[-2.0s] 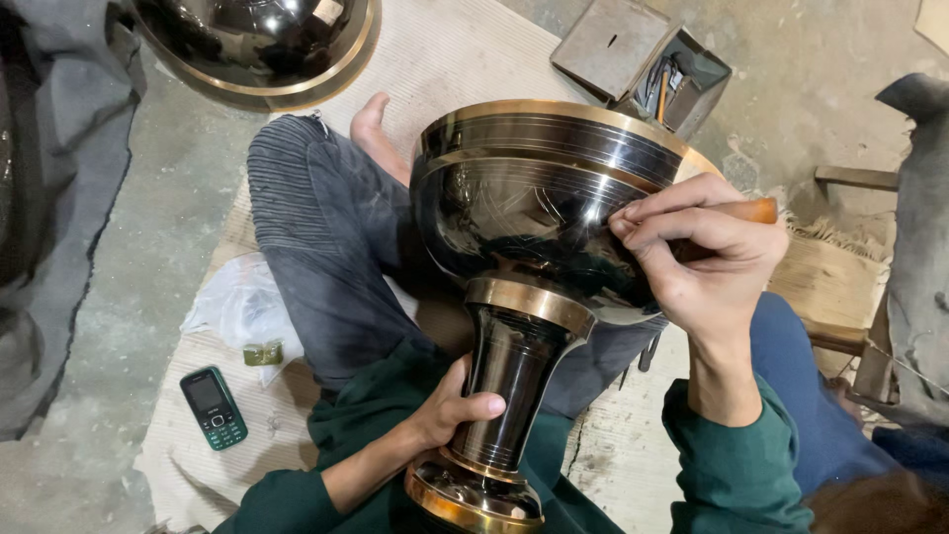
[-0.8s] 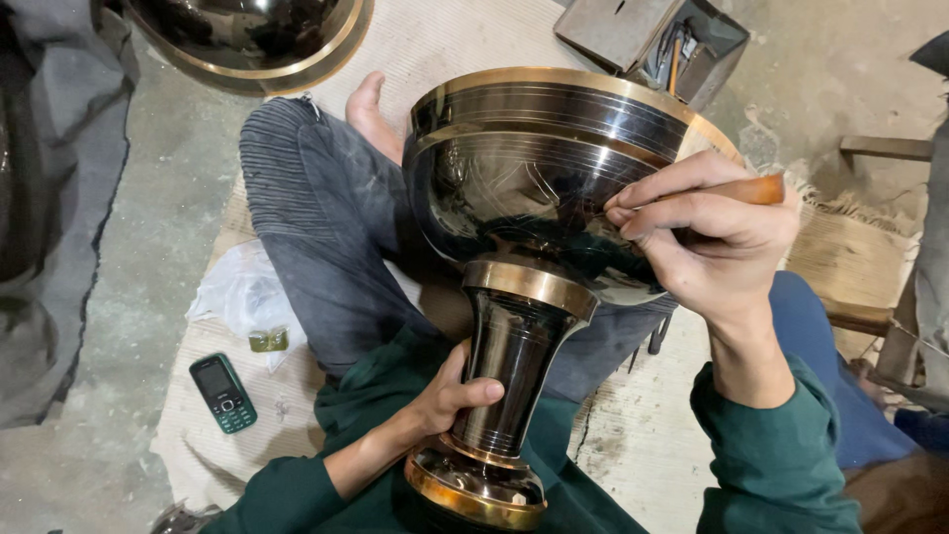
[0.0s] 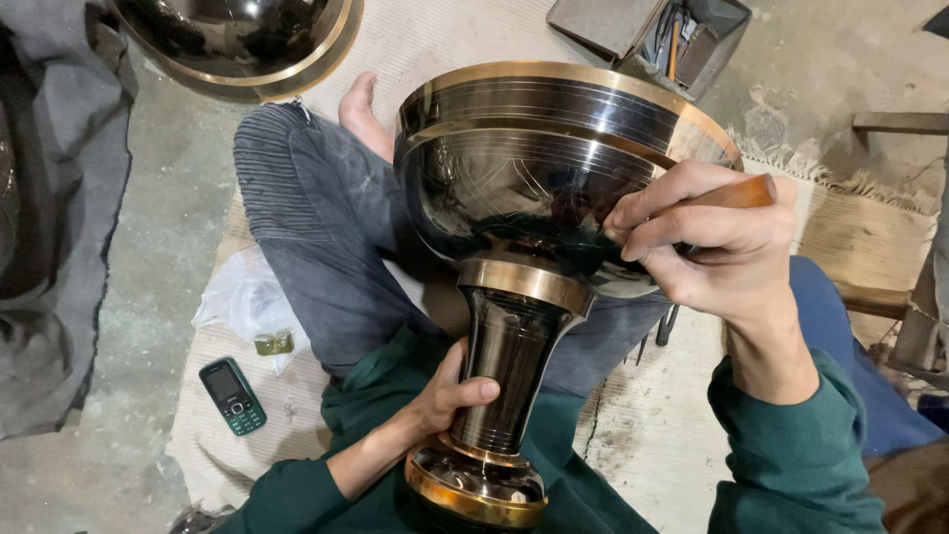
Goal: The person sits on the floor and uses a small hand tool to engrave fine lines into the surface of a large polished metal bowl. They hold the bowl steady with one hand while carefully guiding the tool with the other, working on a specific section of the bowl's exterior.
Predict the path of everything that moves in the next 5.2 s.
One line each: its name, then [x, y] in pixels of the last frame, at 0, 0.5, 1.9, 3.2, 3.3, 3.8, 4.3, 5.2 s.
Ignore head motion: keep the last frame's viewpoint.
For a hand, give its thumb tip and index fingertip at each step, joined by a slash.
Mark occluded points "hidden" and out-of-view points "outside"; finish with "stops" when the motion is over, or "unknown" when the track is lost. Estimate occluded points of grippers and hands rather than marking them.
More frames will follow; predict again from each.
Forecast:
black and brass pedestal bowl: [534, 231] [534, 235] [548, 249] [539, 252] stops
orange-handled engraving tool: [697, 205] [699, 206] [745, 231] [730, 242] [728, 241] [723, 251] [712, 262] [694, 274]
left hand: [491, 388]/[511, 350] [490, 387]/[508, 347] [521, 392]/[542, 360] [510, 393]/[538, 369] [510, 392]/[540, 368] [513, 391]/[535, 366] stops
right hand: [638, 230]/[628, 244] [642, 236]/[636, 249] [699, 209]/[722, 210] [678, 212]/[694, 227] [676, 213]/[692, 228] [673, 219]/[684, 239] [665, 228]/[674, 248] [654, 236]/[659, 260]

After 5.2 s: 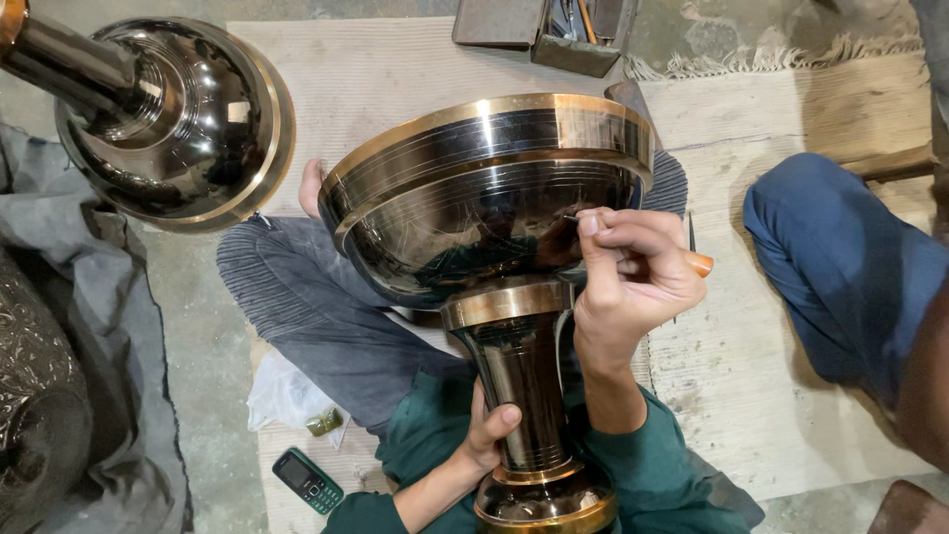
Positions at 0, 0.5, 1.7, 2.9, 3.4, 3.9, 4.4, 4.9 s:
orange-handled engraving tool: [641, 242] [642, 247] [626, 262] [613, 274] [605, 277] [622, 247] [616, 198] [601, 185]
right hand: [586, 217]/[597, 240] [589, 217]/[601, 241] [574, 231]/[581, 256] [559, 244]/[565, 265] [547, 246]/[556, 265] [563, 230]/[575, 247] [556, 201]/[573, 202] [541, 188]/[553, 192]

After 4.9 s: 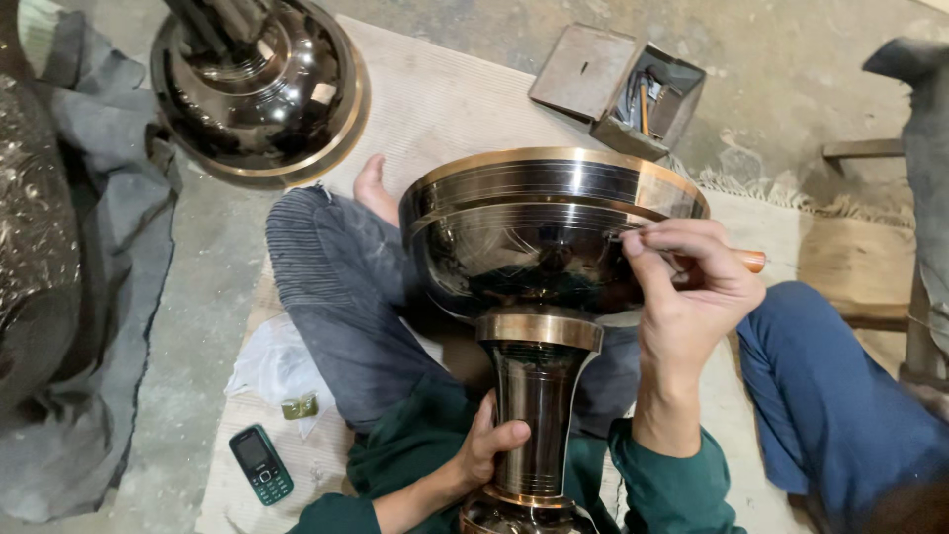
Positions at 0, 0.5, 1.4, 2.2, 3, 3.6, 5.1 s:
orange-handled engraving tool: [690, 249] [692, 258] [685, 269] [679, 278] [671, 287] [660, 289] [719, 214]
right hand: [633, 238]/[646, 244] [636, 231]/[649, 241] [627, 233]/[637, 249] [624, 242]/[631, 259] [619, 251]/[623, 268] [608, 256]/[613, 270] [651, 226]/[668, 224]

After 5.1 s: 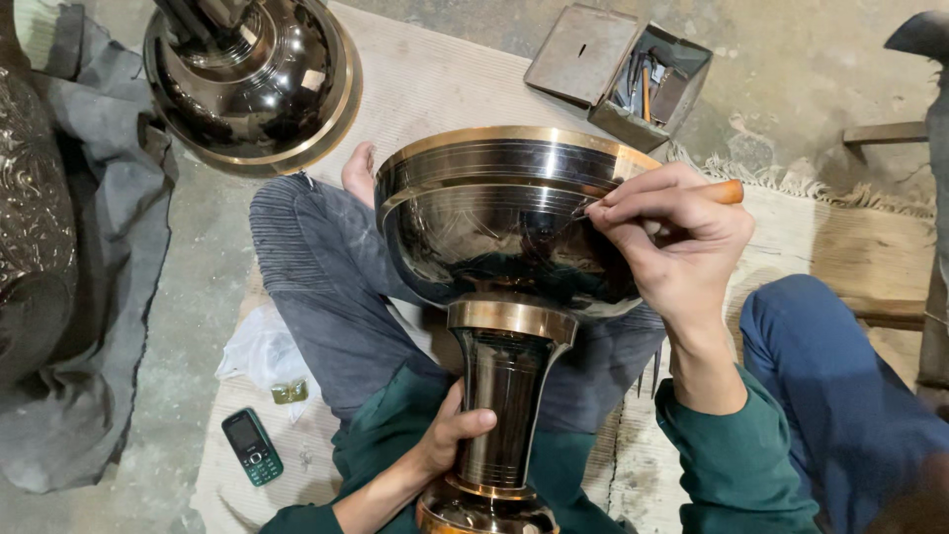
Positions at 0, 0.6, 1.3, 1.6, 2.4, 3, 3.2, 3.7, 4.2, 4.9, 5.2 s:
orange-handled engraving tool: [667, 202] [668, 205] [665, 209] [666, 210] [667, 216] [669, 220] [669, 221] [678, 226] [686, 217] [668, 218] [666, 216]
left hand: [489, 415]/[512, 389] [490, 419]/[507, 381] [504, 424]/[505, 377] stops
right hand: [600, 213]/[614, 211] [600, 211]/[611, 222] [596, 218]/[610, 230] [598, 222]/[612, 237] [607, 228]/[616, 237] [621, 244]/[622, 254] [615, 238]/[621, 250] [634, 254]/[631, 260] [637, 227]/[644, 229] [610, 224]/[617, 222] [603, 217]/[614, 230]

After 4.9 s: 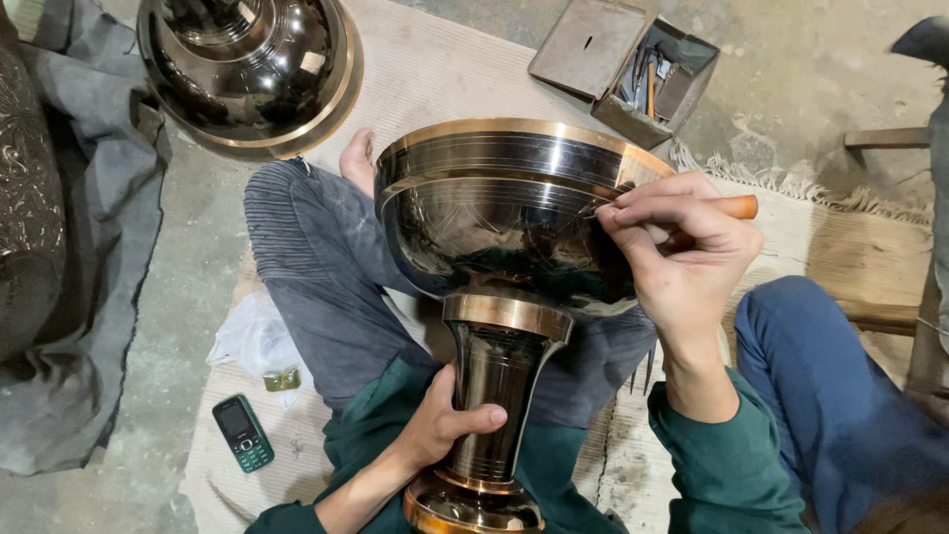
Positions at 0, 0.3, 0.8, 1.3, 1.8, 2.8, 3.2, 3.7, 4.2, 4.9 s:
orange-handled engraving tool: [673, 212] [672, 210] [674, 209] [676, 212] [674, 216] [683, 233] [686, 242] [729, 236] [636, 262] [630, 259]
left hand: [495, 413]/[498, 364] [497, 415]/[498, 366] [496, 416]/[498, 371] [494, 417]/[500, 376] [493, 420]/[500, 379] [491, 416]/[496, 378] [492, 413]/[492, 374] [500, 414]/[507, 383] [499, 413]/[506, 375] [493, 414]/[502, 368]
right hand: [614, 216]/[621, 215] [607, 209]/[618, 222] [607, 213]/[621, 228] [606, 219]/[620, 244] [609, 222]/[620, 243] [617, 239]/[628, 261] [626, 249]/[632, 266] [673, 221]/[686, 225] [582, 230]/[600, 232] [583, 223]/[595, 229]

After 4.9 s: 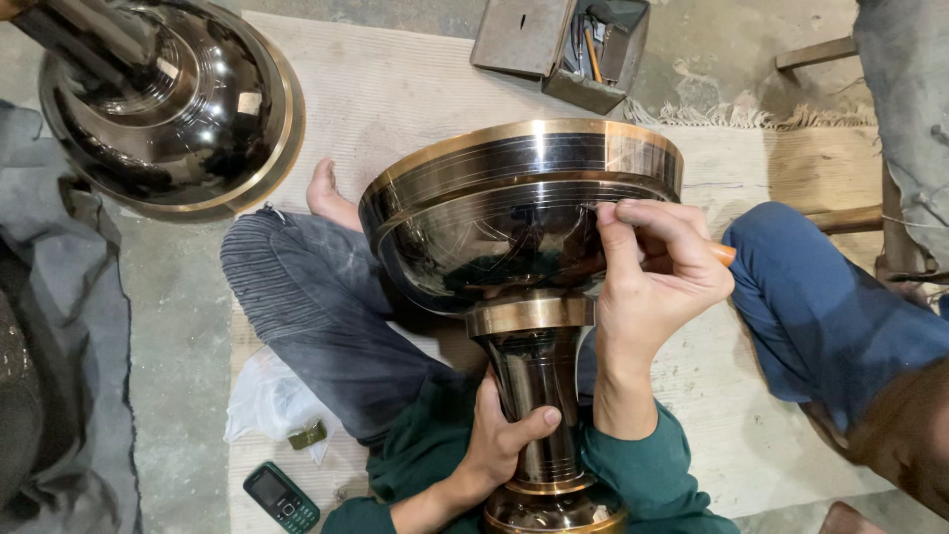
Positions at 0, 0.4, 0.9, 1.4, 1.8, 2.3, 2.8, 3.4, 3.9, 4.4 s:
orange-handled engraving tool: [661, 231] [659, 235] [656, 242] [651, 249] [645, 252] [642, 259] [638, 262] [632, 264] [763, 255] [738, 230]
right hand: [604, 206]/[620, 209] [599, 209]/[613, 219] [595, 212]/[610, 223] [591, 219]/[605, 232] [584, 224]/[596, 235] [584, 226]/[595, 241] [580, 231]/[590, 244] [571, 234]/[580, 247] [735, 230]/[742, 232] [709, 203]/[714, 192]

